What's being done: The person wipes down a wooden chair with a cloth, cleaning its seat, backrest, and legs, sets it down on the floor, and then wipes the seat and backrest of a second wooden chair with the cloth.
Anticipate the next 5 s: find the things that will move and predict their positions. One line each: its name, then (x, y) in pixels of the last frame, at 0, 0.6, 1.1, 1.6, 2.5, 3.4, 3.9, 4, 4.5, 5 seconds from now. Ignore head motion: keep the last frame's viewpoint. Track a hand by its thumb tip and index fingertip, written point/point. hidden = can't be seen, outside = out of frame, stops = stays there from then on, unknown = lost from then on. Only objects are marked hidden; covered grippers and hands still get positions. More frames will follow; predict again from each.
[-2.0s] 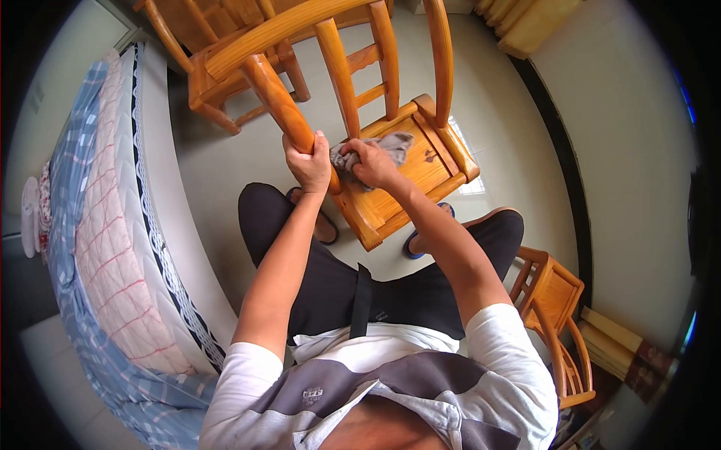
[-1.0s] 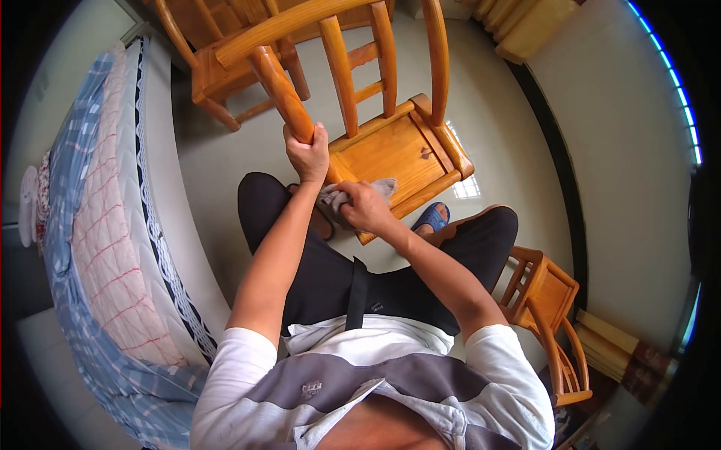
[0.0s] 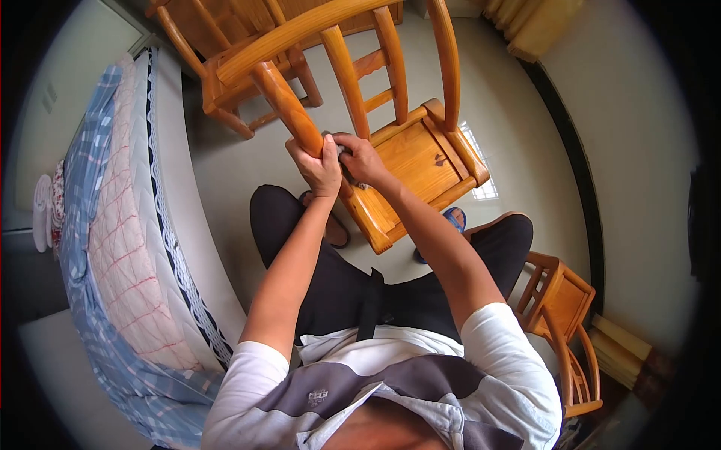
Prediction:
grey cloth: (341, 153) (374, 188) (436, 132) (422, 128) (427, 124) (442, 161) (446, 154) (448, 159) (463, 181) (386, 230)
right hand: (343, 157)/(334, 144) (400, 195)/(390, 189) (446, 136)/(452, 129) (417, 150)/(417, 131) (423, 115)/(427, 110) (467, 160)/(467, 148) (455, 148)/(463, 137) (460, 157)/(466, 146) (474, 185)/(481, 186) (389, 244)/(385, 248)

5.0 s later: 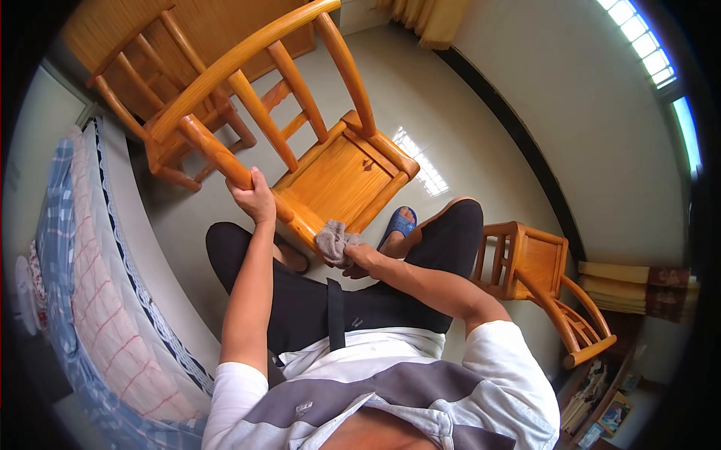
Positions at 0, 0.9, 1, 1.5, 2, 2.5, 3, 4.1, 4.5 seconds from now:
grey cloth: (335, 243) (267, 176) (302, 212) (357, 192) (338, 280) (337, 273) stops
left hand: (252, 168)/(239, 169) (251, 170)/(243, 170) (250, 171)/(245, 170) (251, 169)/(246, 172) (279, 179)/(253, 172) (347, 225)/(345, 221) stops
right hand: (339, 254)/(339, 260) (295, 195)/(284, 173) (317, 224)/(307, 205) (380, 202)/(376, 187) (347, 284)/(346, 276) (349, 280)/(345, 272) stops

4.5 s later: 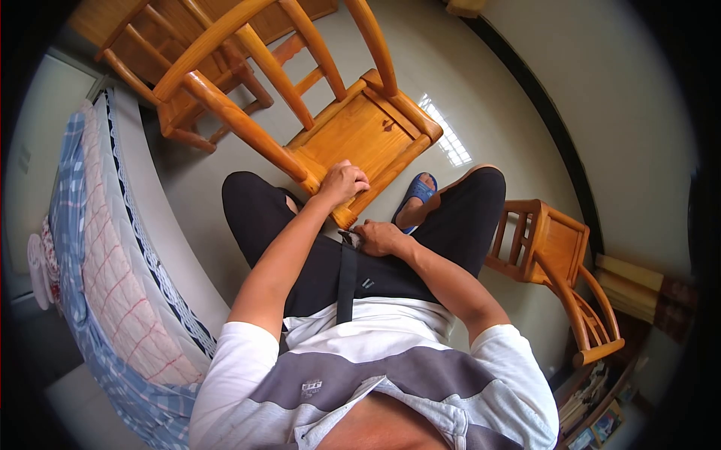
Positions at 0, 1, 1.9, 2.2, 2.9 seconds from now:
grey cloth: (349, 236) (350, 236) (349, 236) (349, 236) (410, 147)
right hand: (362, 245)/(355, 234) (362, 245)/(356, 235) (361, 245)/(355, 233) (360, 245)/(355, 234) (412, 161)/(417, 151)

